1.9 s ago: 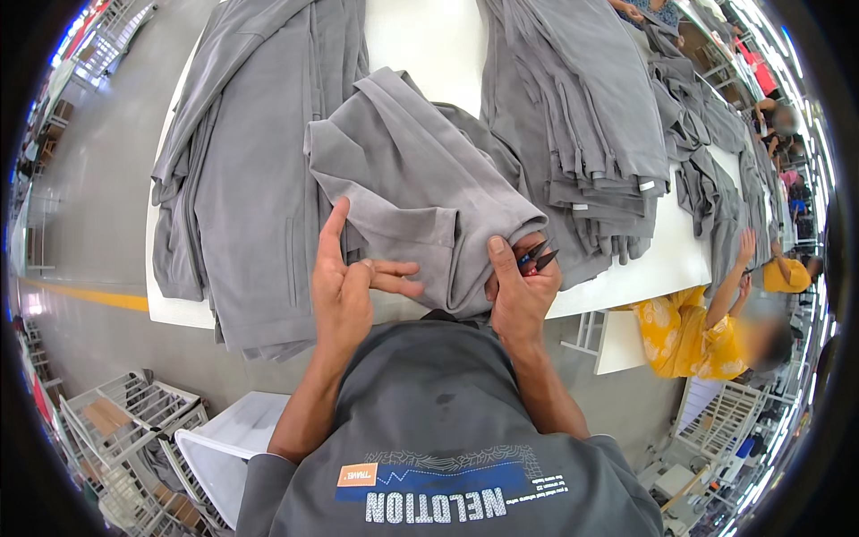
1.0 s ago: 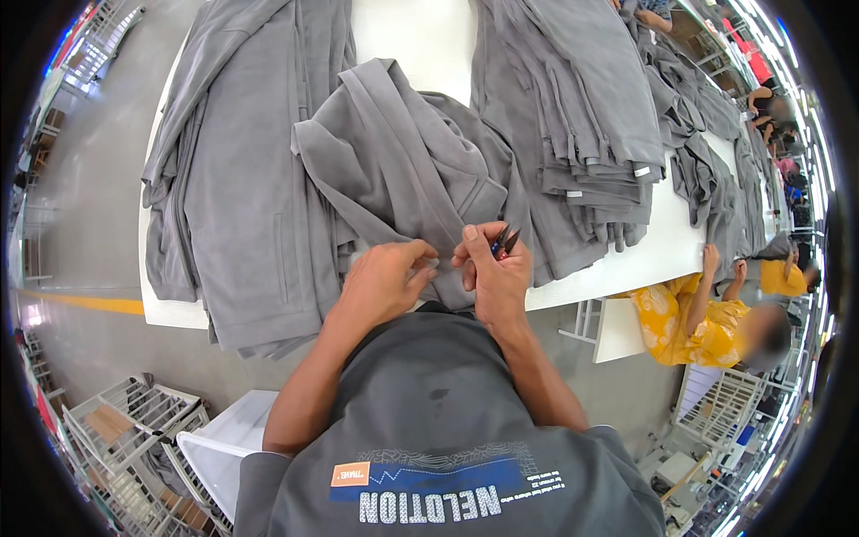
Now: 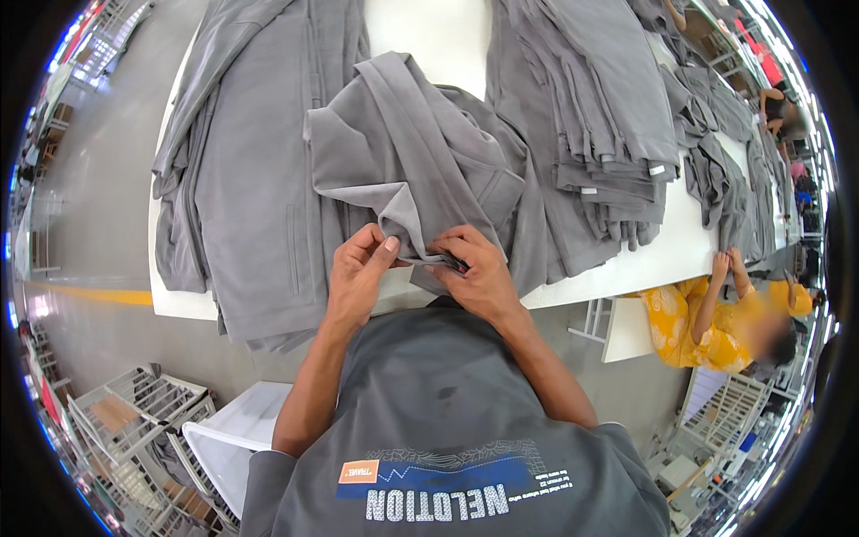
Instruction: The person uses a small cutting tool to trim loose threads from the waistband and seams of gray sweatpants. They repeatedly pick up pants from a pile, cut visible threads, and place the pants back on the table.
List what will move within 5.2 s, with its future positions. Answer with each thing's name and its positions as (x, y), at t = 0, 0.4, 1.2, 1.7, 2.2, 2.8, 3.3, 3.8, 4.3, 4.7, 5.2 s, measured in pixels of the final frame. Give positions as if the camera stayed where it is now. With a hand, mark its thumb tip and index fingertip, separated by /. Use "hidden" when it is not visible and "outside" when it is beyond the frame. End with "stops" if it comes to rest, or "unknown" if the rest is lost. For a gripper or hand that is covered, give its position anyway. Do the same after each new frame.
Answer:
gray pants: (419, 168) (414, 172) (424, 204) (417, 185) (419, 195) (415, 199) (414, 189) (419, 182) stops
red and blue thread snips: (454, 263) (464, 256) (495, 234) (521, 216) (507, 240) (523, 233) (512, 224) (501, 277) (520, 244) (518, 256) (517, 270)
left hand: (393, 236)/(391, 254) (372, 254)/(358, 267) (360, 251)/(362, 235) (444, 264)/(446, 216) (383, 216)/(401, 209) (394, 242)/(405, 207) (415, 228)/(433, 223) (413, 227)/(427, 222) (419, 233)/(429, 227) (406, 225)/(422, 218) (405, 226)/(421, 220)
right hand: (432, 269)/(435, 246) (433, 257)/(437, 258) (530, 177)/(503, 184) (498, 208)/(487, 216) (471, 244)/(468, 247) (496, 217)/(486, 230) (475, 222)/(478, 227) (445, 265)/(458, 244) (471, 236)/(476, 240) (462, 258)/(470, 230) (470, 275)/(493, 249)

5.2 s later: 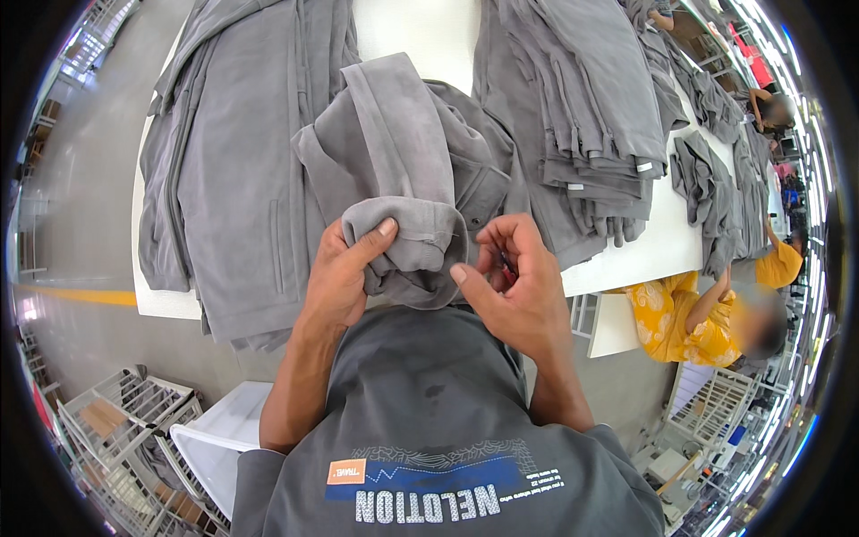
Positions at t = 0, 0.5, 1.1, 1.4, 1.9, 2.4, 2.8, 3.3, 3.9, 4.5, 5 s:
gray pants: (403, 175) (404, 175) (404, 175) (403, 174) (404, 174) (406, 174) (404, 173) (404, 172) (406, 170) (372, 143) (394, 144)
red and blue thread snips: (506, 266) (479, 270) (480, 272) (479, 270) (478, 270) (480, 272) (478, 266) (477, 269) (510, 257) (530, 262) (671, 234)
left hand: (392, 221)/(407, 214) (402, 226)/(413, 220) (407, 229)/(417, 225) (408, 230)/(416, 224) (409, 231)/(416, 224) (408, 231)/(416, 225) (407, 229)/(415, 224) (404, 225)/(415, 221) (393, 218)/(404, 214) (95, 152)/(122, 115) (56, 148)/(79, 110)
right hand: (458, 270)/(482, 245) (457, 287)/(472, 258) (454, 285)/(469, 259) (454, 282)/(467, 258) (456, 281)/(470, 259) (457, 284)/(471, 260) (459, 278)/(473, 256) (456, 280)/(470, 257) (506, 258)/(519, 244) (508, 252)/(527, 249) (653, 225)/(650, 215)

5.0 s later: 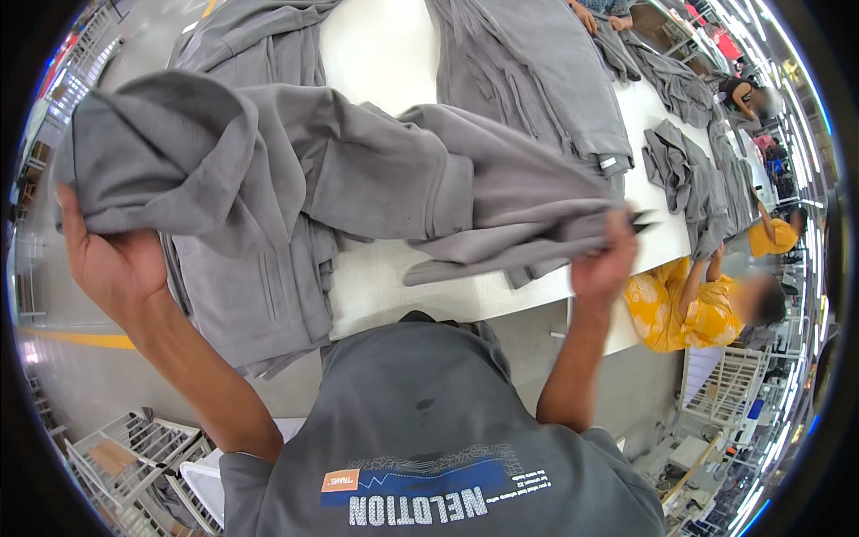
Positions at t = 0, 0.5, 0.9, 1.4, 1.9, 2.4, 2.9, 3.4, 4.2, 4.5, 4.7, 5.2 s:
gray pants: (349, 175) (513, 192) (445, 183) (379, 192) (391, 189) (389, 222) (392, 221) (400, 214) (401, 192) (389, 197) (391, 198) (396, 195)
red and blue thread snips: (636, 222) (596, 217) (547, 213) (474, 209) (485, 222) (506, 176) (508, 198) (520, 242) (512, 244) (487, 257) (497, 256) (457, 278)
left hand: (64, 189)/(82, 155) (409, 247)/(374, 143) (422, 322)/(419, 236) (390, 255)/(388, 259) (336, 229)/(347, 201) (343, 236)/(368, 240) (340, 227)/(372, 226) (330, 206)/(362, 199) (315, 233)/(324, 222) (373, 253)/(411, 276) (377, 257)/(395, 244) (379, 254)/(394, 238)
right hand: (616, 215)/(612, 207) (662, 82)/(631, 74) (578, 37)/(545, 35) (422, 226)/(434, 208) (445, 209)/(454, 211) (469, 170)/(471, 185) (459, 188)/(481, 193) (454, 233)/(494, 215) (482, 230)/(478, 244) (445, 254)/(439, 255) (459, 245)/(456, 256) (432, 290)/(449, 252)

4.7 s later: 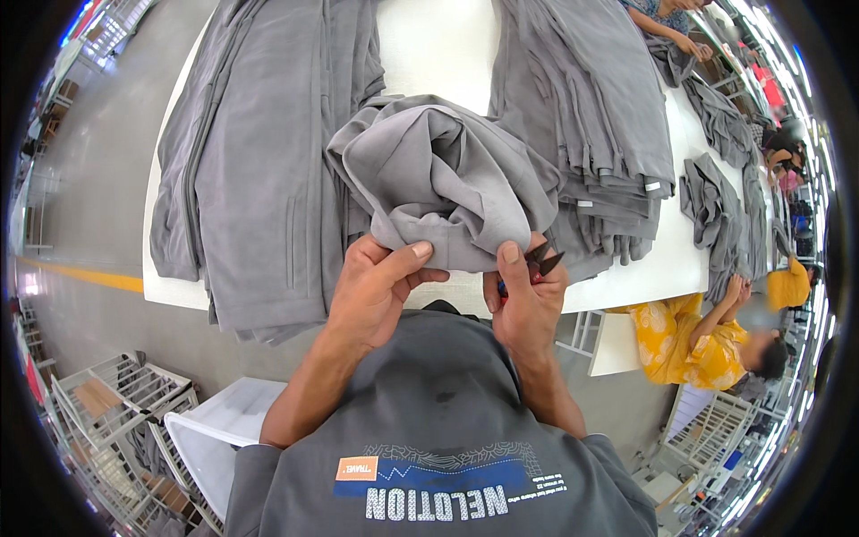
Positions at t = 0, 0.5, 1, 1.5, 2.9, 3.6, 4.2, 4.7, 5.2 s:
gray pants: (443, 181) (446, 180) (445, 180) (446, 179) (447, 180) (438, 164) (549, 227) (423, 168) (425, 175)
red and blue thread snips: (541, 262) (500, 277) (488, 261) (484, 261) (586, 299) (475, 259) (510, 205) (542, 155) (461, 274)
left hand: (418, 241)/(438, 230) (422, 239)/(439, 224) (419, 243)/(441, 231) (428, 248)/(447, 239) (404, 198)/(415, 182) (347, 110)/(363, 107) (415, 354)/(437, 199) (319, 178)/(300, 157) (420, 248)/(395, 233)
right hand: (506, 244)/(499, 254) (472, 286)/(497, 249) (478, 272)/(487, 236) (477, 272)/(483, 237) (553, 289)/(557, 281) (454, 256)/(472, 260) (740, 111)/(706, 91) (527, 142)/(514, 158) (461, 265)/(459, 262)

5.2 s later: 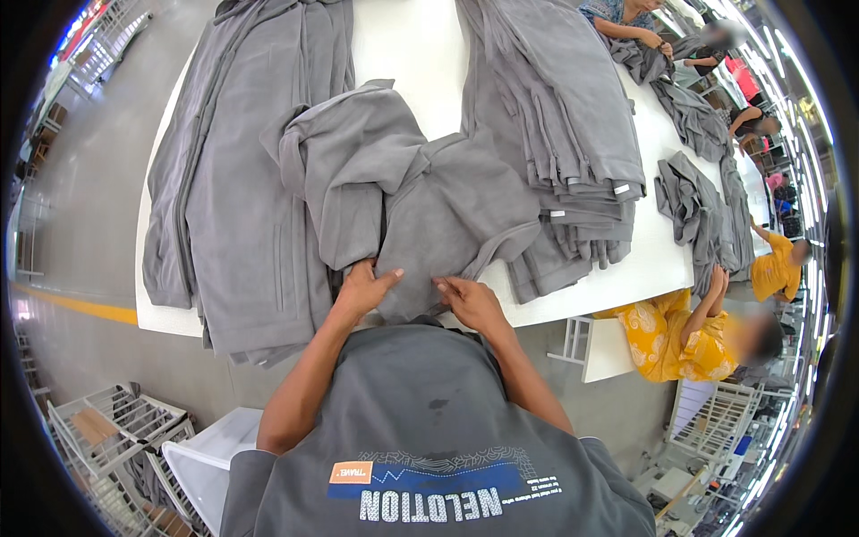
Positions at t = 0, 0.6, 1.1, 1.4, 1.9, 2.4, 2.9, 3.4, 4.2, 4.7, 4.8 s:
gray pants: (403, 199) (416, 193) (487, 152) (499, 120) (491, 103) (443, 68) outside (336, 289) (782, 114) (715, 170) (715, 170)
red and blue thread snips: (443, 291) (548, 223) (720, 63) (765, 47) (794, 118) hidden (604, 4) (569, 374) (553, 409) (574, 373) (584, 358)
left hand: (401, 269)/(378, 256) (449, 200)/(451, 193) (497, 269)/(453, 189) (450, 224)/(424, 169) (266, 112)/(258, 78) outside unknown
right hand: (442, 283)/(441, 280) (512, 213)/(523, 205) (632, 10)/(629, 16) outside (743, 48)/(735, 40) unknown

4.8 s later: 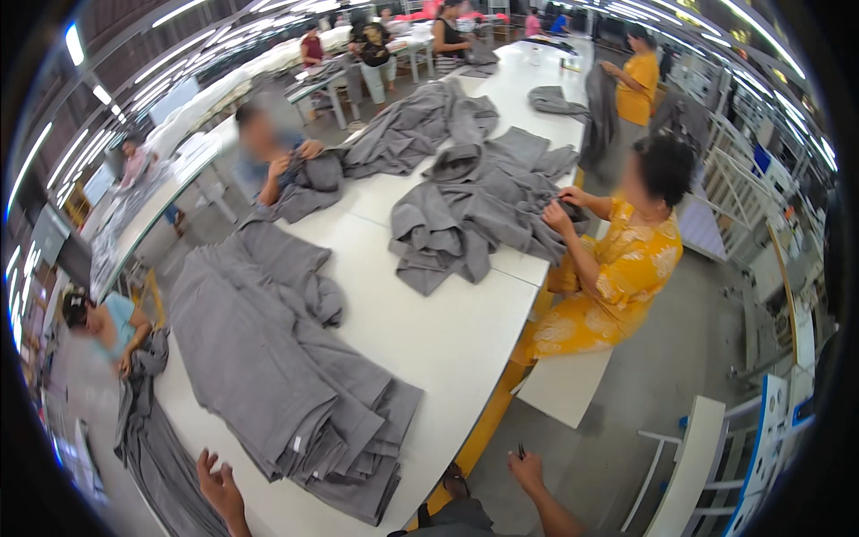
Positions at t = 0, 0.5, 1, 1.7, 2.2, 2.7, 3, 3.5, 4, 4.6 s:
red and blue thread snips: (521, 452) (412, 489) outside (353, 524) (350, 511) (311, 533) outside outside outside outside
left hand: (224, 467)/(206, 451) outside outside outside outside outside outside outside outside outside
right hand: (508, 455)/(510, 465) (395, 487)/(415, 492) outside (344, 527)/(360, 530) (341, 514)/(357, 519) (307, 514)/(312, 514) outside/(276, 530) outside outside outside

